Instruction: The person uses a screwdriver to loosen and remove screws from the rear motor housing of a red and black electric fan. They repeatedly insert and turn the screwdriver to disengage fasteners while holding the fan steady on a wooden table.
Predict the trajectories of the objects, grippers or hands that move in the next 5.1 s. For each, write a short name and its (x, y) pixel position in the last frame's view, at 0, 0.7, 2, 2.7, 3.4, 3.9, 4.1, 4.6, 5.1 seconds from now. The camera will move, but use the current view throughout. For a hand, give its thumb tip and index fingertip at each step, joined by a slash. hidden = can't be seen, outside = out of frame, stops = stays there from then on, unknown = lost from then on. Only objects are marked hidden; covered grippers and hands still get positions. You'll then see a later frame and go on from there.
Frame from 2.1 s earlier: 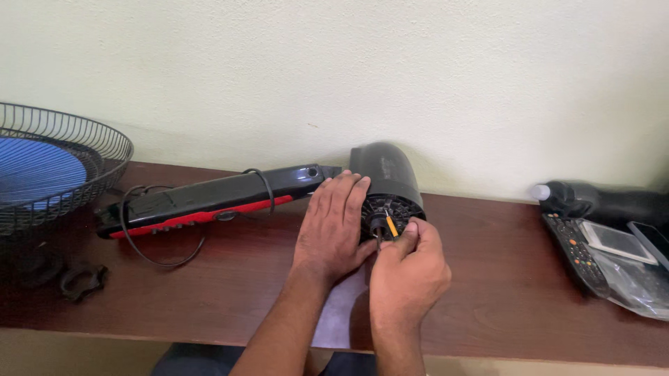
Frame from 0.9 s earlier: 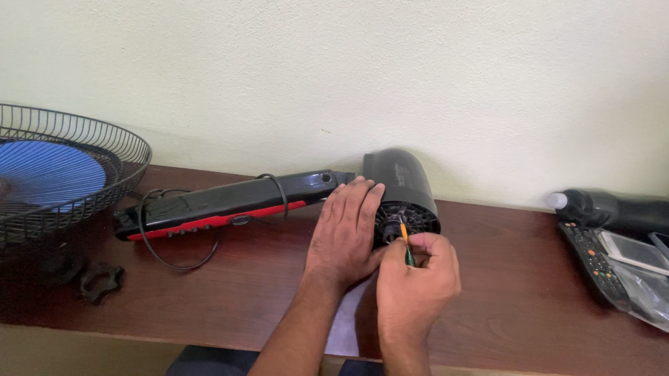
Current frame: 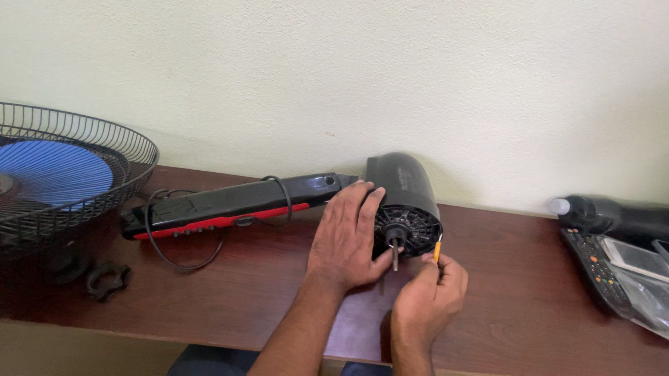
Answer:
green and yellow screwdriver: (436, 260) (463, 249) (445, 261) (452, 260) (403, 257) (394, 251) stops
left hand: (394, 250)/(379, 187) (403, 270)/(382, 185) (398, 244)/(375, 186) (407, 259)/(383, 186) (401, 249)/(379, 190) (394, 247)/(379, 190) (391, 243)/(380, 189) stops
right hand: (434, 260)/(430, 255) (442, 236)/(448, 246) (425, 241)/(427, 252) (426, 240)/(435, 258) (402, 258)/(408, 252) (391, 254)/(400, 251) (389, 254)/(398, 249) (385, 257)/(393, 248) (386, 253)/(397, 258)

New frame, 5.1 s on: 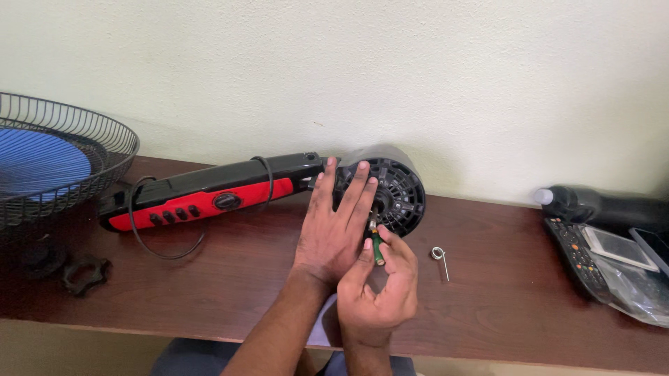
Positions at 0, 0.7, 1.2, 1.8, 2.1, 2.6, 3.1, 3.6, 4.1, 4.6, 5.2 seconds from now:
left hand: (374, 234)/(370, 177) (383, 234)/(371, 177) (382, 235)/(369, 177) (384, 237)/(369, 177) (379, 234)/(370, 178) (376, 230)/(371, 177) (379, 233)/(371, 178) (379, 243)/(372, 181) (387, 243)/(374, 179) (384, 234)/(373, 177) (383, 237)/(373, 178)
right hand: (372, 241)/(383, 246) (375, 235)/(392, 233) (380, 235)/(408, 255) (381, 241)/(385, 259) (373, 233)/(402, 253) (374, 231)/(381, 261) (374, 232)/(383, 259) (376, 244)/(381, 247) (356, 236)/(366, 258) (379, 235)/(388, 262) (380, 237)/(381, 256)

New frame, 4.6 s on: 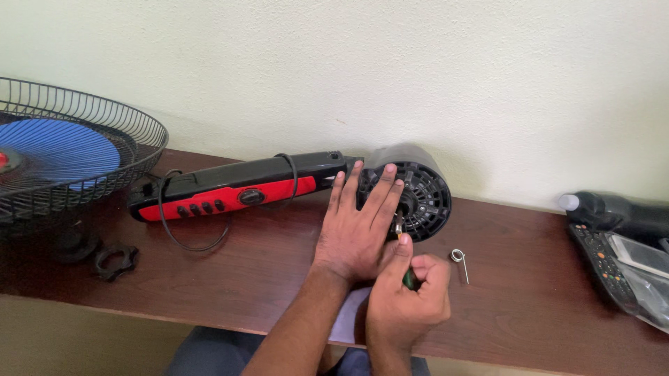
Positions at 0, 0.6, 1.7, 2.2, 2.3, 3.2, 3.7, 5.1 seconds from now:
green and yellow screwdriver: (402, 249) (403, 249) (393, 249) (397, 245) (399, 244) (398, 242) (397, 241) (417, 245)
right hand: (402, 238)/(411, 265) (402, 239)/(403, 259) (402, 242)/(392, 245) (397, 242)/(397, 247) (399, 245)/(398, 244) (397, 239)/(394, 239) (394, 239)/(403, 242) (422, 241)/(423, 239)

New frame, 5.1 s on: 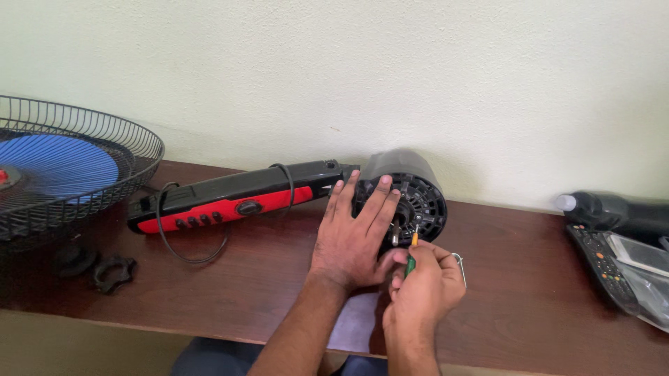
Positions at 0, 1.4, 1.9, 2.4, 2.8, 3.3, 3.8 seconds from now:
left hand: (410, 250)/(395, 188) (390, 249)/(388, 184) (391, 249)/(388, 183) (396, 241)/(387, 182) stops
right hand: (418, 244)/(419, 243) (405, 241)/(412, 234) (404, 243)/(411, 235) (401, 240)/(409, 231) (411, 236)/(403, 238) (402, 240)/(406, 238) (402, 233)/(422, 235)

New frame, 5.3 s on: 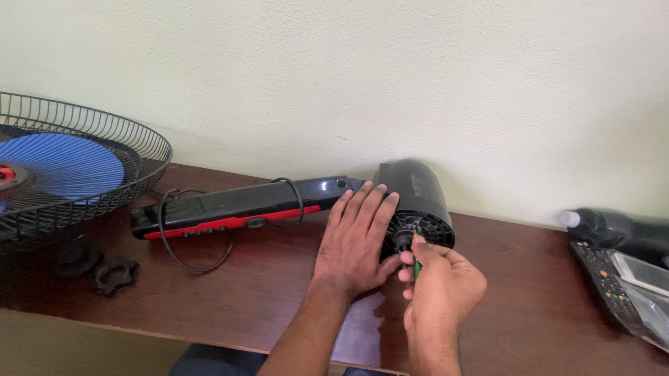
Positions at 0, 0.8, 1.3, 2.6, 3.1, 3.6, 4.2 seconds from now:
green and yellow screwdriver: (417, 253) (415, 249) (413, 249) (416, 244) stops

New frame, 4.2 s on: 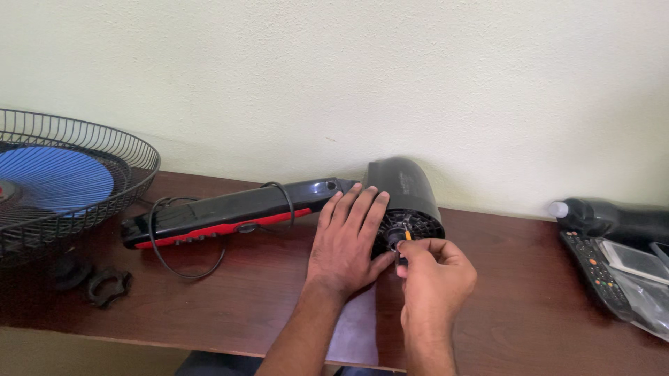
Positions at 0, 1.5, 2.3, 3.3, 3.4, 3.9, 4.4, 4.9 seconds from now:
green and yellow screwdriver: (408, 238) (439, 267) (443, 267) (438, 265) (441, 261) (406, 244) stops
left hand: (393, 253)/(383, 191) (384, 239)/(371, 193) (382, 237)/(375, 194) (395, 254)/(408, 210) (394, 252)/(407, 210) stops
right hand: (405, 242)/(412, 245) (424, 252)/(433, 250) (430, 255)/(435, 253) (424, 241)/(432, 246) (433, 250)/(431, 248) (403, 249)/(411, 242) (407, 245)/(412, 239) (406, 243)/(409, 238)

